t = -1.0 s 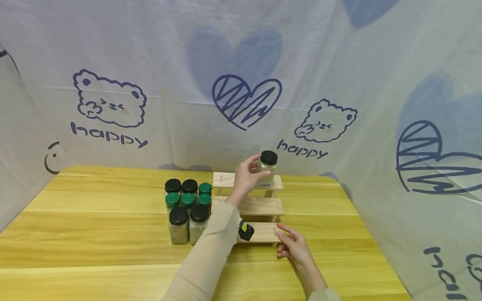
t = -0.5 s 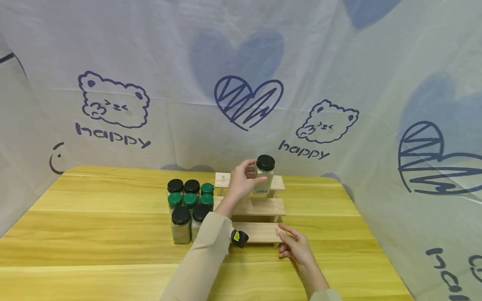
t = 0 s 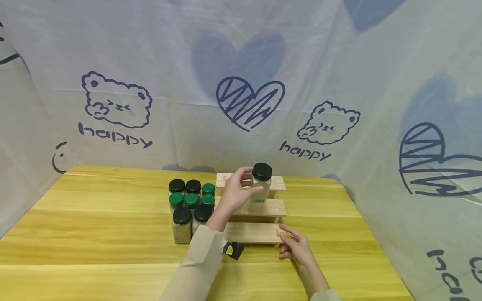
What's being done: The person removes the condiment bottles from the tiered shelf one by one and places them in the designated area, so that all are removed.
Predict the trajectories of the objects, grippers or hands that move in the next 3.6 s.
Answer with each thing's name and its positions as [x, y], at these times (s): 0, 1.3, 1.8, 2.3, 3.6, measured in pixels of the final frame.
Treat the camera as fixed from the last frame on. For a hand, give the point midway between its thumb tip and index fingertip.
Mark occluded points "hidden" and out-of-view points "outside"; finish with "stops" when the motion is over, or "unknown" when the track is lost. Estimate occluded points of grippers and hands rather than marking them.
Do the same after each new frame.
glass spice jar with black lid: [261, 183] [237, 213] [221, 227] [202, 233] [160, 225]
left hand: [256, 176] [235, 205] [220, 219] [202, 224] [162, 218]

